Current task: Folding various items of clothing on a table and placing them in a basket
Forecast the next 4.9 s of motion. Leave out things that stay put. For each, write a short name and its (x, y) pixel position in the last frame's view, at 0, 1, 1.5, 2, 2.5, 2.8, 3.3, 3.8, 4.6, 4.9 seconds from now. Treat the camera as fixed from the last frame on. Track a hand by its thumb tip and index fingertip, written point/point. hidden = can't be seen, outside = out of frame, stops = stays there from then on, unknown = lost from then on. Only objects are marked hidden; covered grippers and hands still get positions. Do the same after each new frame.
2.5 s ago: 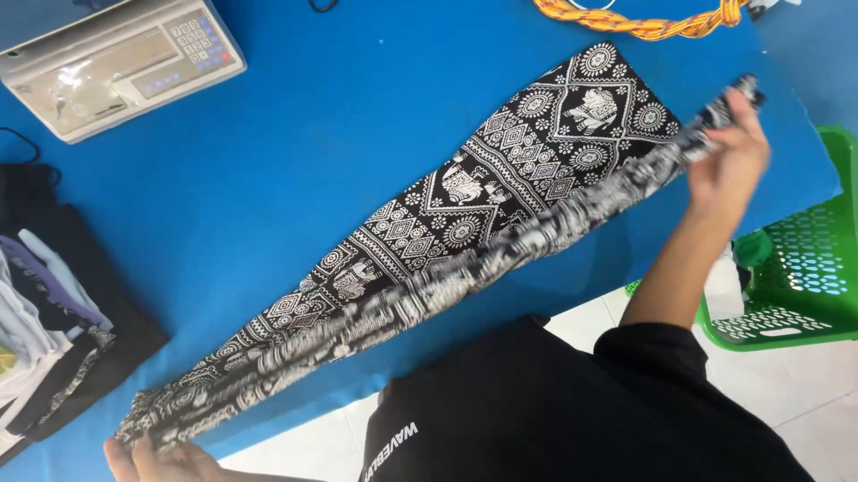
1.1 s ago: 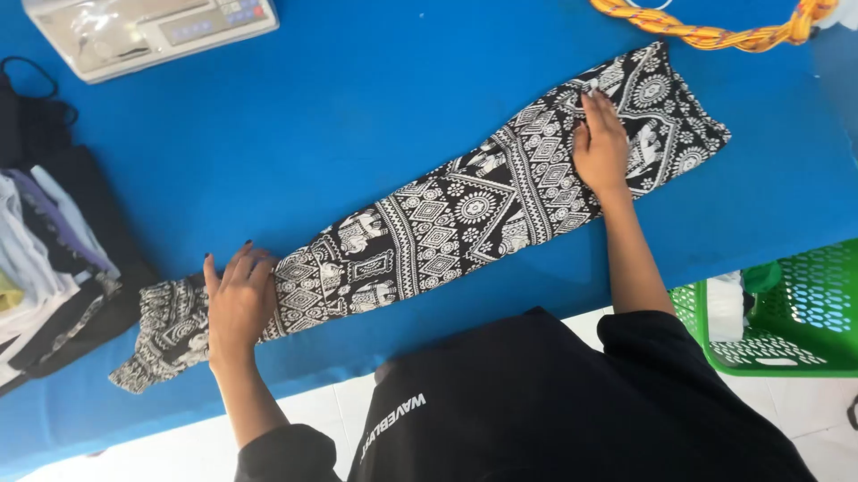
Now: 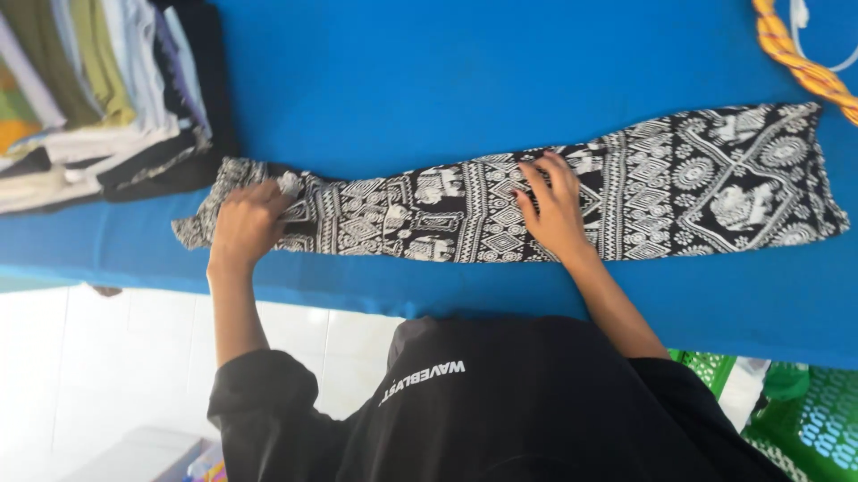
left hand: (284, 222)/(288, 204) (247, 197)/(257, 198) (184, 244)/(198, 241) (184, 270)/(192, 245) (224, 221)/(185, 190) (195, 236)/(169, 202) (222, 240)/(206, 257) (181, 268)/(145, 245) (422, 220)/(401, 188) (450, 211)/(433, 174)
right hand: (518, 190)/(520, 164) (519, 193)/(523, 183) (526, 196)/(528, 194) (530, 187)/(519, 171) (527, 190)/(516, 161) (530, 189)/(521, 189) (530, 186)/(509, 177) (528, 188)/(507, 176) (495, 192)/(485, 161) (452, 217)/(439, 184)

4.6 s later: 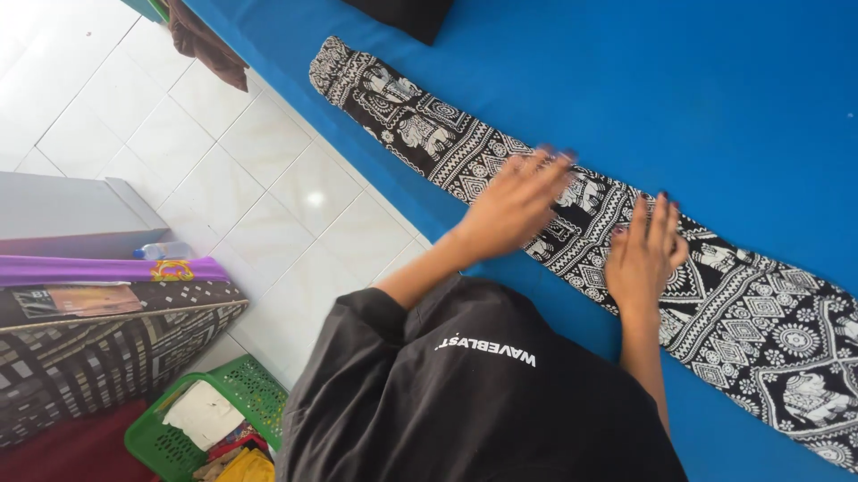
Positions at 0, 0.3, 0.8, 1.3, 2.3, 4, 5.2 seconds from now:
black and white elephant-print pants: (597, 234) (597, 234) (597, 234) (597, 234) (606, 241) (670, 275) (706, 310)
left hand: (556, 210)/(572, 172) (576, 219)/(590, 177) (514, 155)/(516, 113) (581, 239)/(602, 207) (422, 133)/(444, 123) (641, 291)/(680, 267) (563, 247)/(611, 260)
right hand: (624, 231)/(638, 199) (572, 225)/(588, 190) (674, 249)/(687, 228) (708, 280)/(709, 279) (573, 259)/(605, 221) (661, 272)/(620, 251) outside/(857, 369)

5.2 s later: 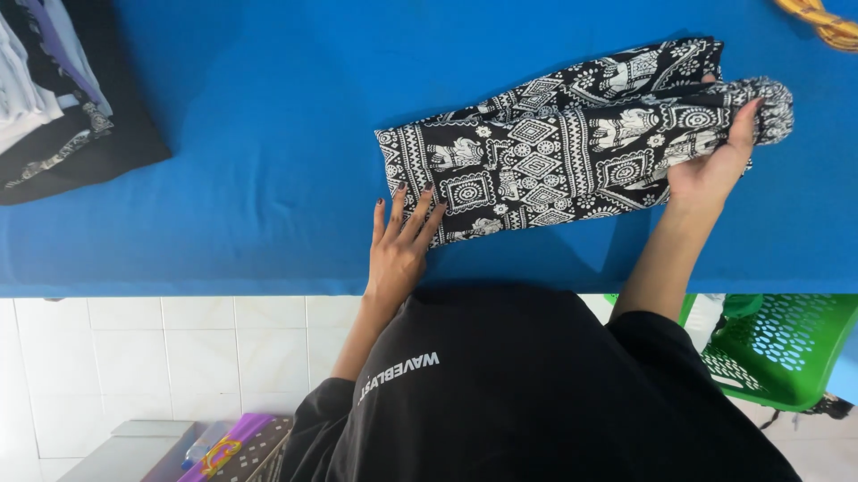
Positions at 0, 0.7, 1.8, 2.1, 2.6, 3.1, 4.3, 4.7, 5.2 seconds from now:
black and white elephant-print pants: (570, 150) (557, 147) (564, 142) (564, 143) (605, 140) (611, 140) (619, 135) (618, 131) (627, 128)
left hand: (401, 232)/(442, 205) (479, 199)/(477, 153) (423, 234)/(416, 188) (433, 233)/(423, 189) (496, 238)/(507, 196) (510, 244)/(530, 220) (511, 257)/(537, 231) (502, 252)/(525, 227) (431, 194)/(448, 165)
right hand: (750, 101)/(723, 80) (563, 124)/(588, 79) (414, 282)/(422, 192) (452, 237)/(440, 182) (522, 215)/(544, 187) (552, 200)/(581, 172) (605, 142)/(621, 99) (537, 150)/(548, 111) (513, 199)/(510, 138)

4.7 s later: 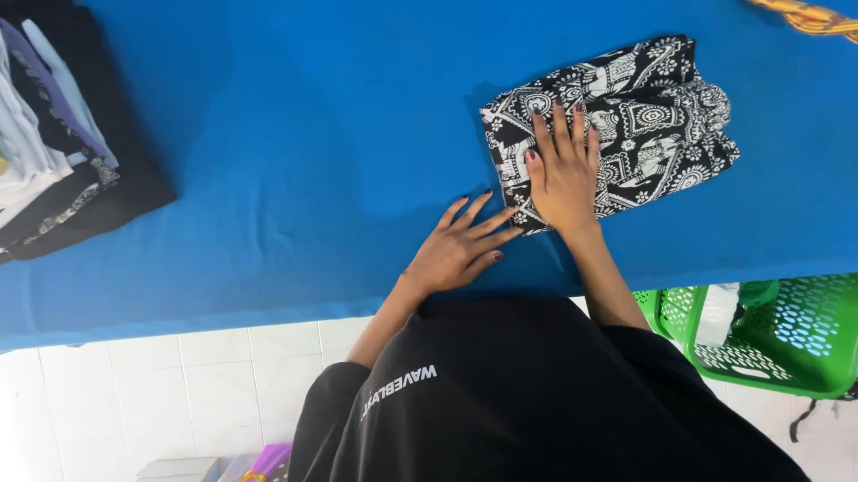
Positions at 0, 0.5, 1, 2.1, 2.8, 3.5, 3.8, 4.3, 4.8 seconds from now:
black and white elephant-print pants: (606, 131) (612, 129) (558, 166) (542, 179) (535, 173) (479, 183) (481, 214) (529, 250) (657, 309)
left hand: (501, 255)/(522, 229) (428, 202)/(443, 173) (406, 197)/(409, 159) (551, 247)/(564, 208) (529, 216)/(519, 167) (448, 195)/(425, 153) (462, 209)/(463, 172) (540, 256)/(546, 214) (585, 303)/(635, 278)
right hand: (529, 155)/(537, 116) (508, 203)/(501, 143) (522, 237)/(505, 164) (563, 141)/(576, 104) (544, 113)/(567, 127) (521, 164)/(549, 153) (543, 198)/(559, 187) (627, 264)/(637, 262) (718, 321)/(725, 340)

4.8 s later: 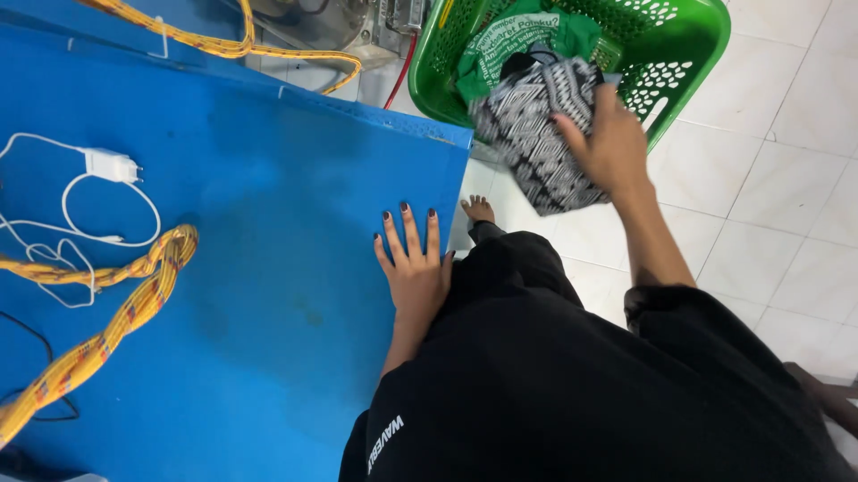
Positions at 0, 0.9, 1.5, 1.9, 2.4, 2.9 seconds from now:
black and white elephant-print pants: (547, 134) (489, 78) (489, 78) (489, 78) hidden hidden
left hand: (451, 251)/(431, 213) (465, 244)/(445, 210) (426, 229)/(389, 205) (389, 255)/(353, 241) (299, 406)/(274, 416) (315, 398)/(292, 416)
right hand: (551, 120)/(588, 110) (562, 177)/(564, 169) (463, 134)/(456, 131) (325, 223)/(299, 213) (360, 275)/(326, 259) (339, 381)/(304, 376)

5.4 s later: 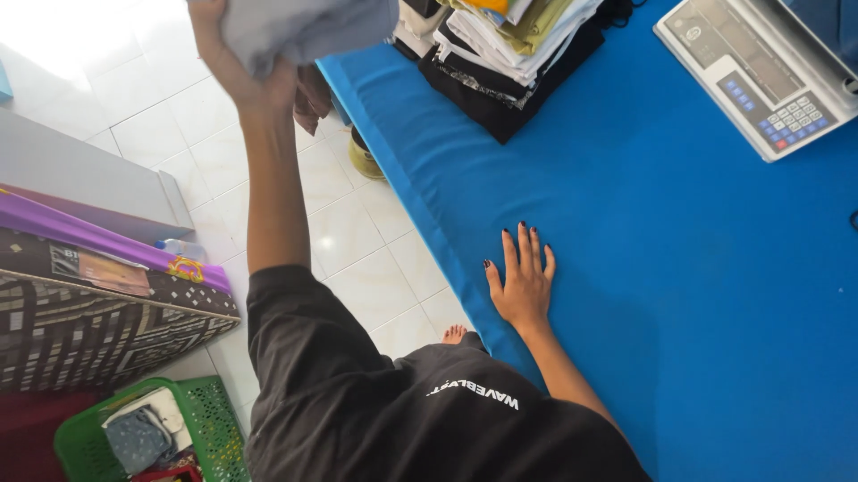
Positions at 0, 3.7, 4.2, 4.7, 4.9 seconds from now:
light gray garment: (308, 24) (564, 255) (576, 280) (658, 423) (637, 392)
left hand: (222, 8)/outside outside (562, 377)/(624, 319) (607, 344)/(673, 295) (573, 299)/(610, 273)
right hand: (489, 264)/(505, 233) (602, 325)/(618, 308) (578, 335)/(606, 324) (665, 477)/(729, 480) outside

